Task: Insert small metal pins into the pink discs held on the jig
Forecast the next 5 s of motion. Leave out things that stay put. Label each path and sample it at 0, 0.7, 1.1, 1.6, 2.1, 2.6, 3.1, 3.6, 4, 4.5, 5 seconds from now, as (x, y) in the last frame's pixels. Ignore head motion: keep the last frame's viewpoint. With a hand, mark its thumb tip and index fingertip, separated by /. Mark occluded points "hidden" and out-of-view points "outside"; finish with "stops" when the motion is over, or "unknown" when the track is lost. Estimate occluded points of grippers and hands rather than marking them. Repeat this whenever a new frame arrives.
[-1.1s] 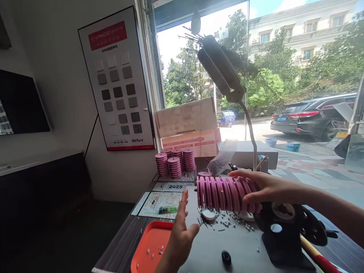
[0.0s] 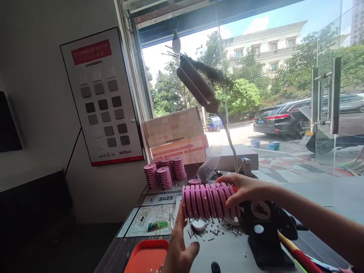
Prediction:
stack of pink discs: (225, 201) (226, 204) (226, 204) (226, 204) (226, 204) (229, 194) (227, 213) (225, 213) stops
black knob nut: (216, 268) (216, 268) (216, 268) (216, 268) (216, 268) (197, 230) (185, 204) hidden hidden hidden hidden
left hand: (193, 245)/(182, 205) outside/(218, 266) (182, 199)/(182, 204) (174, 196)/(175, 191) (175, 193)/(178, 190) (184, 196)/(189, 198) (190, 224)/(185, 193) (182, 196)/(182, 210) (181, 198)/(185, 210) stops
right hand: (227, 207)/(216, 189) (239, 188)/(232, 181) (256, 196)/(246, 186) (253, 197)/(242, 188) unknown

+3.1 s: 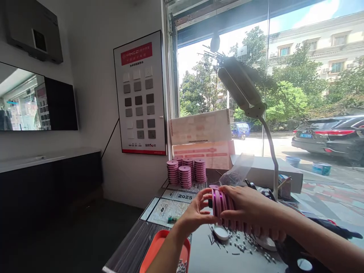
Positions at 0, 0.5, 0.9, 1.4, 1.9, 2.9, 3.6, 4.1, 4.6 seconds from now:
stack of pink discs: (263, 226) (260, 225) (258, 226) (256, 225) (258, 224) (257, 223) hidden hidden (256, 215)
left hand: (220, 224)/(213, 193) (211, 194)/(209, 208) (209, 196)/(212, 209) (210, 196)/(213, 209) (210, 194)/(212, 211) (212, 196)/(212, 211) (332, 242)/(299, 203) (203, 186)/(205, 199) (208, 192)/(211, 207)
right hand: (219, 212)/(218, 193) (212, 207)/(211, 193) (211, 207)/(210, 193) (212, 208)/(210, 194) (211, 207)/(210, 192) (213, 207)/(211, 194) (207, 200)/(204, 191) (232, 206)/(231, 191) (225, 185)/(236, 199)

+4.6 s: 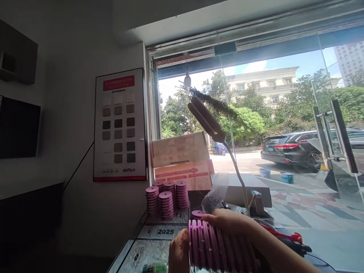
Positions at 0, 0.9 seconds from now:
stack of pink discs: (237, 249) (237, 233)
left hand: (187, 228)/(192, 247) (249, 246)/(248, 235)
right hand: (204, 216)/(216, 232) (235, 236)/(226, 232)

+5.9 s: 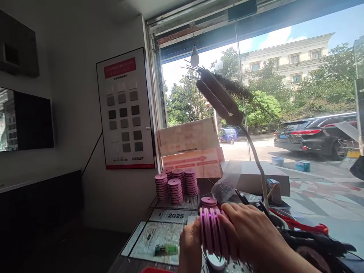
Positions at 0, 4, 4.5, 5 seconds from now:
stack of pink discs: (215, 231) (220, 236) (225, 238) (224, 232)
stack of pink discs: hidden (258, 244) (266, 251) (265, 245)
right hand: (222, 215)/(222, 214) (210, 203)/(230, 219) (217, 206)/(234, 226) (215, 205)/(234, 223)

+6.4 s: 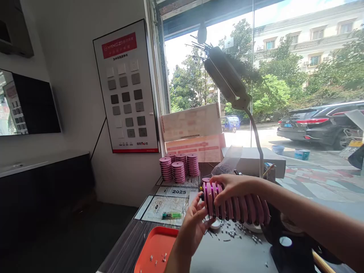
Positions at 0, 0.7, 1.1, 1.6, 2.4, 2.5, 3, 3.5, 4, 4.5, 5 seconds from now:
left hand: (208, 209)/(206, 192) (217, 220)/(216, 224) (214, 217)/(216, 224) (206, 192)/(204, 196) (224, 228)/(215, 211) (229, 223)/(224, 218) (227, 222)/(228, 234) (226, 244)/(222, 251) (221, 212)/(219, 182) (222, 213)/(212, 177) (224, 214)/(214, 179)
right hand: (215, 205)/(210, 190) (214, 206)/(211, 188) (213, 205)/(210, 187) (208, 188)/(208, 186) (216, 185)/(207, 183) (216, 185)/(207, 183) (215, 184)/(207, 183) (209, 171)/(213, 179) (216, 168)/(217, 173) (222, 197)/(222, 199) (230, 191)/(233, 187)

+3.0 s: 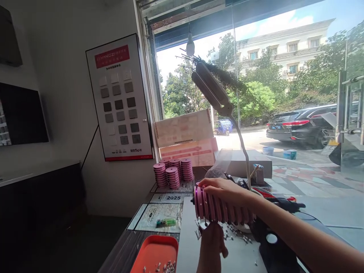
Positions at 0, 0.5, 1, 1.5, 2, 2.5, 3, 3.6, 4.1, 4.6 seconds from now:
stack of pink discs: (237, 212) (237, 208) (238, 207) (235, 207) (232, 207) (232, 207) (237, 204) stops
left hand: (217, 225)/(219, 238) (216, 247)/(214, 255) (212, 216)/(209, 187) (213, 217)/(203, 182) (214, 218)/(205, 183) (214, 217)/(205, 183) (212, 216)/(205, 183) (211, 214)/(205, 183) stops
right hand: (205, 189)/(198, 188) (200, 176)/(204, 184) (206, 173)/(207, 177) (212, 201)/(212, 203) (218, 194)/(221, 191) (228, 195)/(229, 203) (226, 179)/(228, 177) (227, 185)/(228, 191) (231, 190)/(234, 185) (240, 185)/(238, 190)

